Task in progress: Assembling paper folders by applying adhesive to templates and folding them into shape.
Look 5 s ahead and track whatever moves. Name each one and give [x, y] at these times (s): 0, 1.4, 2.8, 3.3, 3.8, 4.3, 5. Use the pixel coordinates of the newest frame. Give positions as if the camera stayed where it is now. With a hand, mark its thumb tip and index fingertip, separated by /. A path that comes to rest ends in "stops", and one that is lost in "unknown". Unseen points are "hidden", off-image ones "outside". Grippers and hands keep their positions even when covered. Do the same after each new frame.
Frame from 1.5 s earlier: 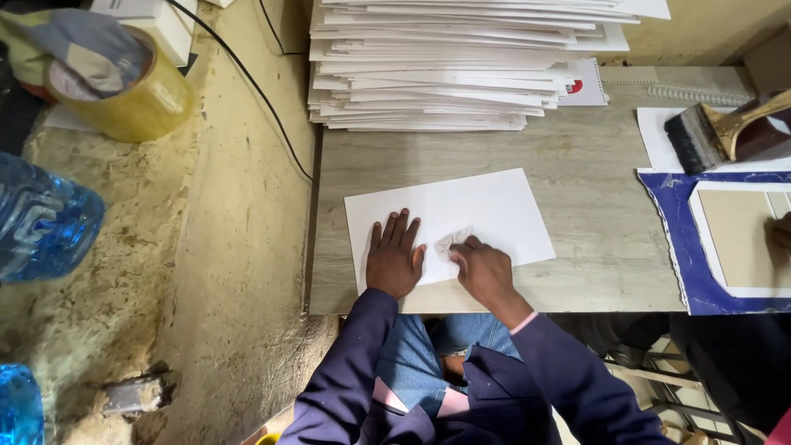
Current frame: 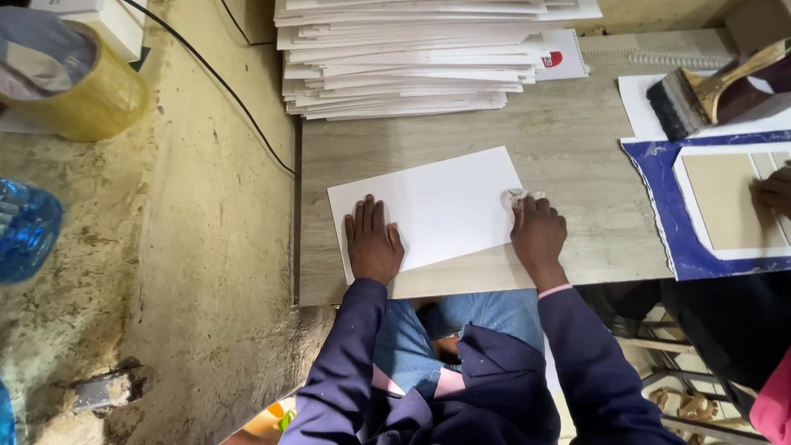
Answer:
crumpled white rag: [519, 200] [421, 255] [517, 178] [538, 221] [482, 156] [482, 150] [490, 228]
right hand: [517, 209]/[526, 208] [417, 271]/[419, 267] [522, 183]/[520, 183] [538, 236]/[535, 231] [481, 155]/[482, 161] [482, 149]/[478, 157] [485, 241]/[485, 235]

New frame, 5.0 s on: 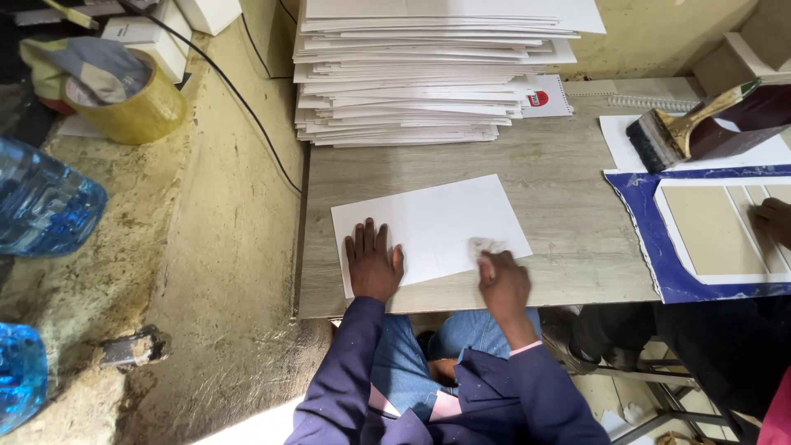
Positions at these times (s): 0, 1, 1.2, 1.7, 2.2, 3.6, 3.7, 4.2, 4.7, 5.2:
crumpled white rag: [484, 250] [448, 254] [418, 265] [422, 265] [498, 241] [391, 244] stops
left hand: [400, 247]/[384, 228] [398, 246]/[384, 228] [396, 247]/[385, 229] [396, 250]/[385, 230] [396, 250]/[386, 231] [394, 262]/[391, 243] [396, 258]/[391, 244] stops
right hand: [480, 262]/[480, 257] [441, 265]/[442, 263] [414, 279]/[415, 272] [414, 281]/[416, 272] [499, 252]/[498, 251] [396, 261]/[393, 243] [400, 257]/[399, 241] [402, 254]/[398, 245] [401, 253]/[397, 245] [404, 252]/[402, 237]

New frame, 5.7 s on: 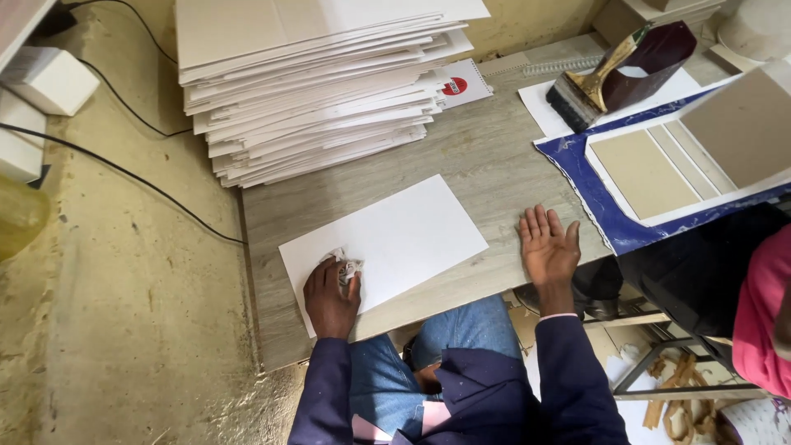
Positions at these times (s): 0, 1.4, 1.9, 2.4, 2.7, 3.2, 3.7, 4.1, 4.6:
white paper-covered cardboard folder: [383, 251] [427, 241] outside [288, 17] stops
crumpled white rag: [345, 267] [288, 294] [294, 295] [326, 285] [459, 182] [438, 244] [337, 207] stops
white paper-covered cardboard folder: [696, 155] [696, 155] [696, 155] [696, 155] [425, 191] [406, 271] [392, 340] [406, 338] [416, 326]
left hand: [356, 275]/[343, 265] [285, 299]/[284, 296] [293, 297]/[292, 295] [323, 292]/[322, 287] [404, 312]/[387, 285] [369, 363]/[372, 349] [397, 348]/[389, 340] [384, 340]/[377, 301] [313, 351]/[304, 319]
right hand: [580, 221]/[550, 212] [450, 292]/[425, 268] outside [379, 266]/[370, 257] [449, 183]/[446, 179] [435, 251]/[431, 234] [364, 247]/[386, 189] [446, 254]/[444, 239] [526, 201]/[481, 222]

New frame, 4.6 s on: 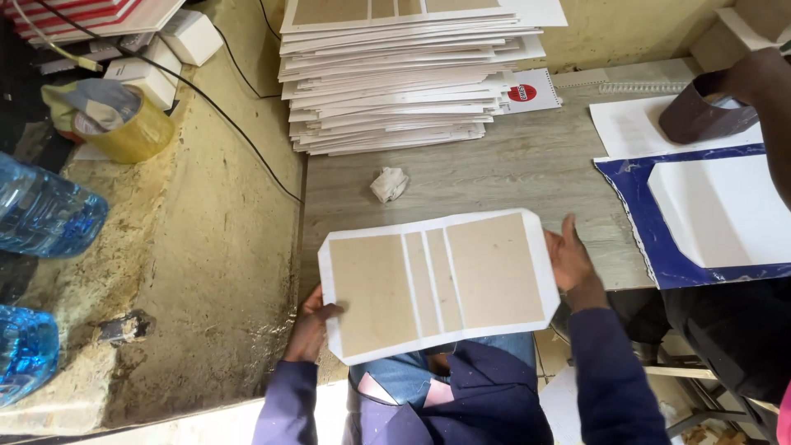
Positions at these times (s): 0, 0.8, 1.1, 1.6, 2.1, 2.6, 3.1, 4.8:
white paper-covered cardboard folder: [435, 283] [439, 285] [432, 266] [420, 259] [424, 262] [421, 261] [419, 259] [413, 308]
left hand: [343, 307]/[341, 279] [392, 261]/[381, 241] [357, 239]/[352, 233] [367, 229]/[369, 222] [416, 249]/[416, 229] [415, 245]/[413, 229] [377, 238]/[376, 226] [360, 317]/[351, 317]
right hand: [574, 215]/[524, 227] [506, 242]/[500, 233] [499, 221]/[498, 216] [417, 242]/[426, 211] [425, 241]/[426, 225] [420, 243]/[442, 217] [444, 236]/[452, 213] [451, 263]/[461, 256]

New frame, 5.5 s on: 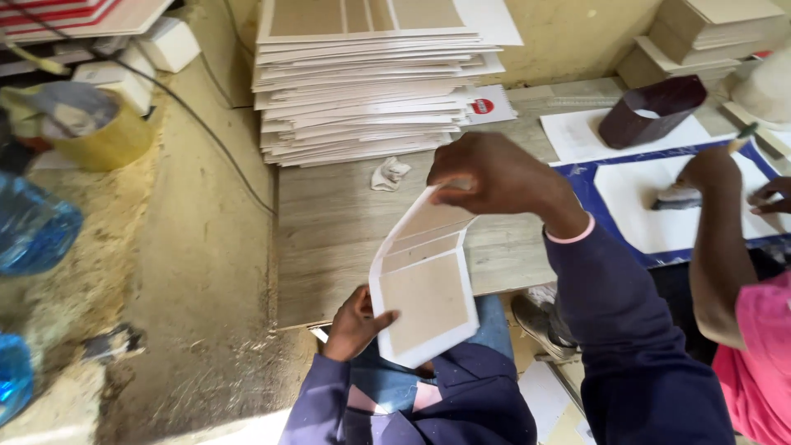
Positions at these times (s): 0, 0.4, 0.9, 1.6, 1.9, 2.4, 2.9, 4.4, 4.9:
crumpled white rag: [389, 174] [389, 174] [389, 174] [389, 174] [389, 174] [389, 174] [404, 181] [396, 170] [396, 170]
white paper-covered cardboard folder: [423, 262] [419, 242] [395, 263] [394, 264] [394, 266] [395, 266] [391, 266] [393, 293] [404, 291]
left hand: [399, 314]/[384, 292] [330, 244]/[326, 237] [336, 234]/[335, 229] [374, 249]/[379, 237] [374, 250]/[378, 239] [359, 244]/[348, 231] [346, 245]/[347, 241] [324, 304]/[322, 299] [322, 225]/[334, 229]
right hand: [435, 199]/[431, 194] [483, 170]/[483, 160] [382, 246]/[391, 217] [386, 245]/[397, 221] [405, 237]/[415, 209] [407, 222]/[416, 212] [421, 216]/[419, 213] [419, 248]/[422, 251] [417, 188]/[411, 186]

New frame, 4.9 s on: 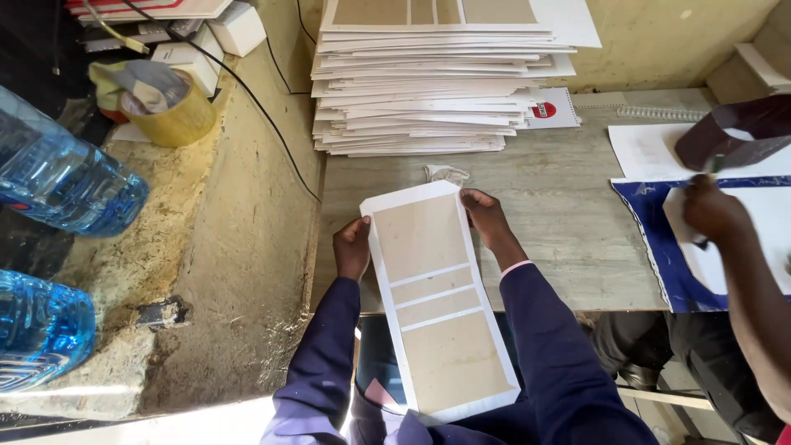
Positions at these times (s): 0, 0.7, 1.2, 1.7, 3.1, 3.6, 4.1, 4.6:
crumpled white rag: [446, 174] [446, 174] [446, 174] [446, 174] [446, 174] [402, 191] [501, 163] [501, 163]
white paper-covered cardboard folder: [436, 298] [439, 291] [440, 294] [443, 297] [439, 301] [442, 298] [442, 297] [419, 323]
left hand: [362, 221]/[373, 226] [382, 199]/[384, 193] [383, 209]/[385, 203] [394, 217]/[397, 214] [406, 229]/[405, 220] [405, 229]/[407, 222] [400, 226]/[405, 221] [374, 235]/[380, 230]
right hand: [462, 194]/[456, 191] [488, 192]/[485, 193] [481, 196]/[483, 204] [489, 206]/[488, 210] [420, 225]/[446, 208] [404, 209]/[403, 201] [435, 239]/[432, 217] [431, 293]/[434, 292]

